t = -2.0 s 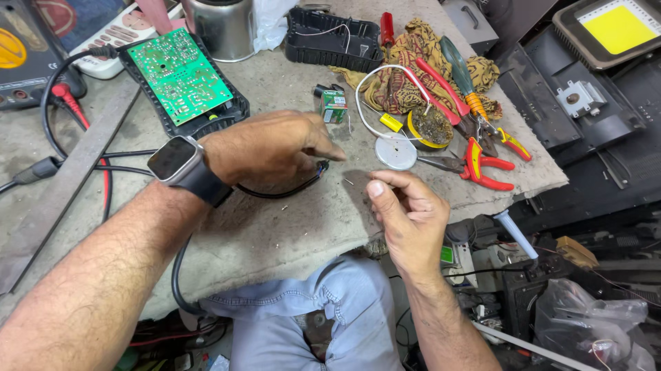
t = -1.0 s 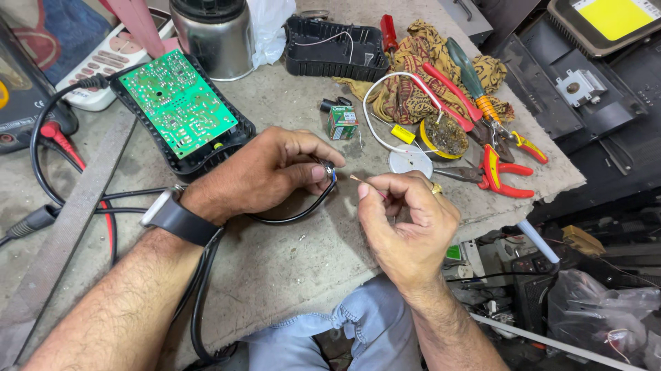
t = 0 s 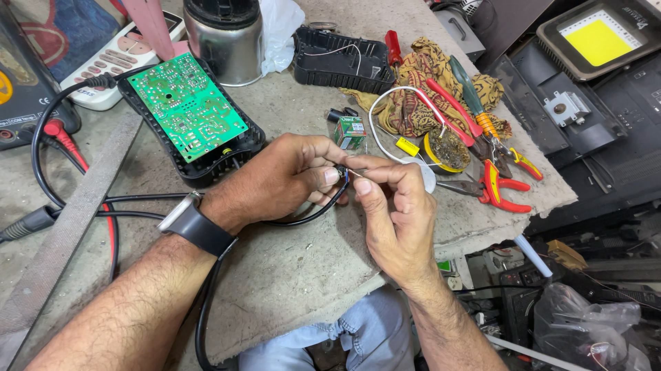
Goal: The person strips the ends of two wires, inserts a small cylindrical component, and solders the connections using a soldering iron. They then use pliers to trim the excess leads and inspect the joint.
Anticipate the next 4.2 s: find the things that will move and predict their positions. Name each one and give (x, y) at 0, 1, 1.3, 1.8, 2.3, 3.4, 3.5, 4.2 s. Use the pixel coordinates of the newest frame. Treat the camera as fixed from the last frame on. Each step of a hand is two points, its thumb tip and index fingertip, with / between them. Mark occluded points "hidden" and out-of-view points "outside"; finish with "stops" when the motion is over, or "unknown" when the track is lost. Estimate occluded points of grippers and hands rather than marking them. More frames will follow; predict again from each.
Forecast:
black cable with small connector end: (315, 214) (334, 190) (336, 200) (333, 205) (335, 214) (374, 192) stops
short thin red wire: (362, 178) (372, 226) (411, 184) (379, 176) (378, 177) (428, 176) (428, 177) (381, 187)
left hand: (338, 176)/(353, 170) (355, 161)/(363, 157) (354, 166)/(366, 162) (354, 170)/(366, 164) (362, 189)/(370, 172) (375, 206)/(381, 161) (375, 205)/(381, 156) (371, 208)/(388, 127)
right hand: (363, 182)/(371, 177) (357, 226)/(367, 217) (409, 192)/(413, 186) (383, 182)/(388, 170) (382, 183)/(387, 174) (419, 184)/(425, 169) (417, 185)/(421, 171) (386, 193)/(389, 187)

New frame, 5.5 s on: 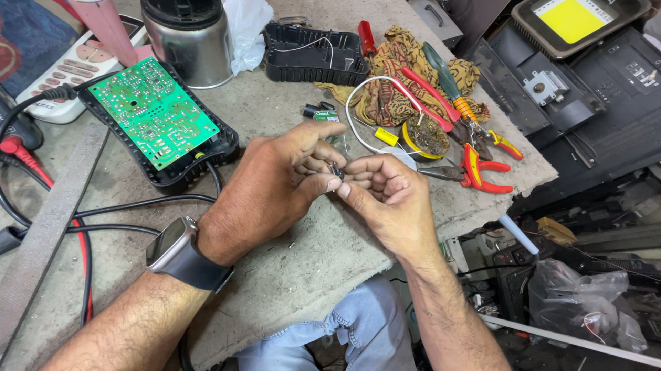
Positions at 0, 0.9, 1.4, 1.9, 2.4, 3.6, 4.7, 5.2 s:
black cable with small connector end: (337, 173) (336, 172) (316, 197) (313, 195) (309, 194) (306, 197) (298, 195) (321, 171)
short thin red wire: (347, 178) (347, 178) (336, 173) (332, 172) (331, 169) (328, 175) (320, 179) (315, 174)
left hand: (333, 182)/(344, 125) (329, 183)/(338, 137) (326, 172)/(337, 146) (325, 175)/(324, 153) (322, 171)/(322, 153) (321, 169)/(325, 160) (313, 160)/(316, 155) (320, 187)/(324, 162)
right hand: (342, 188)/(349, 170) (343, 187)/(345, 173) (340, 186)/(343, 171) (337, 182)/(339, 167) (336, 178)/(338, 168) (333, 181)/(350, 171) (327, 194)/(340, 173) (344, 186)/(356, 170)

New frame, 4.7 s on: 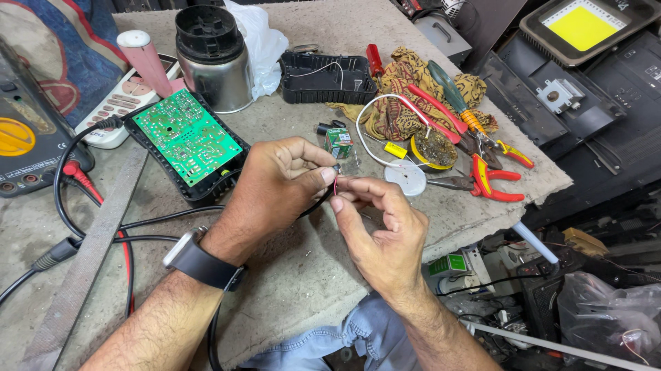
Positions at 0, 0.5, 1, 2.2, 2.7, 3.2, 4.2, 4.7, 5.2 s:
black cable with small connector end: (316, 204) (336, 181) (311, 214) (308, 209) (312, 207) (313, 202) (313, 204) (318, 202) (324, 203)
short thin red wire: (336, 189) (331, 184) (306, 168) (300, 162) (306, 162) (304, 159) (304, 160) (308, 165) (313, 171)
small cylindrical component with wire leads: hidden hidden (388, 223) (336, 177) (342, 179) (342, 170) (333, 174) (337, 176) (342, 179)
left hand: (329, 172)/(331, 167) (336, 196)/(339, 173) (327, 174)/(326, 177) (320, 164)/(323, 167) (325, 167)/(328, 169) (322, 163)/(326, 167) (323, 164)/(326, 168) (328, 168)/(332, 170) (334, 174)/(337, 177)
right hand: (342, 202)/(353, 182) (358, 194)/(369, 179) (390, 207)/(390, 196) (342, 182)/(344, 180) (352, 180)/(346, 182) (351, 175)/(348, 173) (334, 183)/(342, 180) (341, 181)/(343, 173) (348, 183)/(346, 177)

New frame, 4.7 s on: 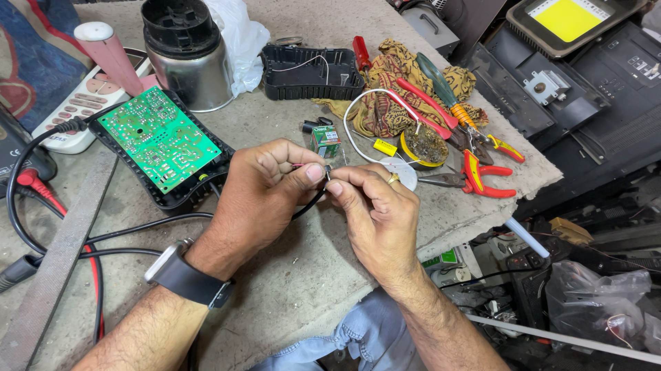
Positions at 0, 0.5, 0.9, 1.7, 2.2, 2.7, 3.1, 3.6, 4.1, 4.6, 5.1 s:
black cable with small connector end: (309, 205) (315, 206) (320, 204) (347, 178) (353, 181) (353, 183) (352, 186) (349, 189) (350, 185) (328, 205) (321, 214)
small cylindrical component with wire leads: (328, 177) (334, 181) (335, 182) (349, 181) (355, 185) (355, 184) (357, 188) (352, 192) (354, 187) (346, 181) (345, 184)
left hand: (319, 169)/(323, 170) (325, 176)/(328, 178) (327, 178)/(330, 180) (341, 190)/(338, 179) (345, 193)/(342, 181) (347, 195)/(351, 169) (344, 196)/(353, 157) (337, 198)/(348, 163) (338, 196)/(342, 175) (333, 189)/(333, 168) (330, 187)/(330, 162)
right hand: (333, 183)/(335, 175) (340, 184)/(338, 178) (342, 184)/(338, 179) (352, 199)/(355, 175) (357, 201)/(362, 179) (359, 202)/(366, 182) (356, 206)/(374, 182) (353, 206)/(370, 188) (355, 204)/(368, 180) (356, 188)/(356, 181) (354, 191)/(348, 167)

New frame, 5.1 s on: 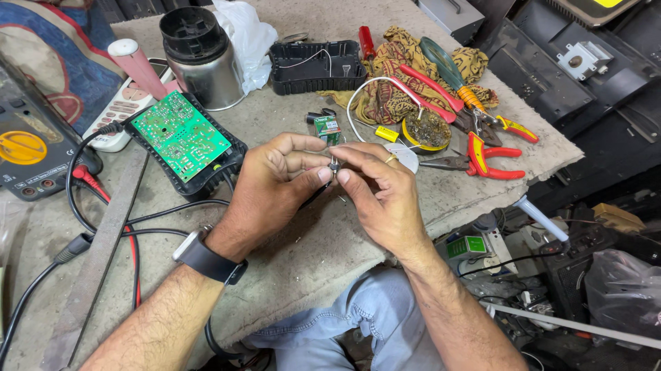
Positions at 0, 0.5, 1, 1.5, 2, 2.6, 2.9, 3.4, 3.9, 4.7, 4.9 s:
black cable with small connector end: (315, 195) (318, 193) (319, 195) (345, 172) (344, 178) (350, 192) (347, 190) (205, 191) (336, 193) stops
small cylindrical component with wire leads: (336, 167) (336, 170) (339, 175) (349, 170) (348, 175) hidden hidden hidden hidden hidden hidden
left hand: (324, 170)/(324, 148) (327, 175)/(330, 155) (332, 181)/(329, 172) (336, 181)/(336, 171) (334, 184)/(327, 179) (342, 197)/(332, 190) (341, 196)/(332, 189) (343, 186)/(343, 172) (331, 193)/(323, 186) (329, 181)/(329, 185) (332, 179)/(331, 183)
right hand: (343, 173)/(336, 151) (341, 176)/(339, 159) (341, 183)/(338, 158) (347, 183)/(346, 157) (348, 187)/(347, 166) (360, 195)/(354, 184) (356, 191)/(354, 182) (356, 179)/(361, 168) (346, 188)/(349, 179) (344, 189)/(335, 176) (337, 189)/(336, 171)

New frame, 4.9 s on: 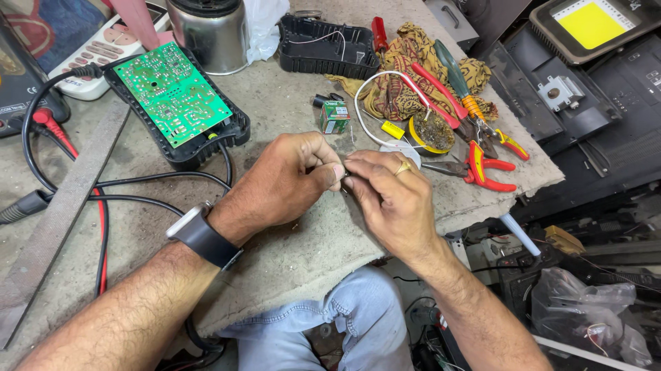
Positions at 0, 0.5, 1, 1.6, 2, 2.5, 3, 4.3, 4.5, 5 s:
black cable with small connector end: (343, 183) (326, 178) (322, 181) (311, 192) (308, 203) (310, 210) (309, 213) (314, 209) stops
small silver metal pin: (343, 192) (343, 192) (343, 192) (339, 184) (334, 177) (341, 192) (331, 194) stops
left hand: (340, 170)/(337, 175) (339, 164)/(350, 145) (333, 162)/(337, 153) (319, 171)/(316, 162) (318, 183)/(311, 173) (319, 194)/(315, 184) (310, 188)/(313, 179) stops
right hand: (346, 181)/(349, 162) (350, 166)/(350, 150) (348, 167)/(352, 157) (344, 186)/(352, 184) (341, 181)/(342, 176) (349, 199)/(361, 178) (339, 199)/(353, 178) (334, 200)/(341, 189) stops

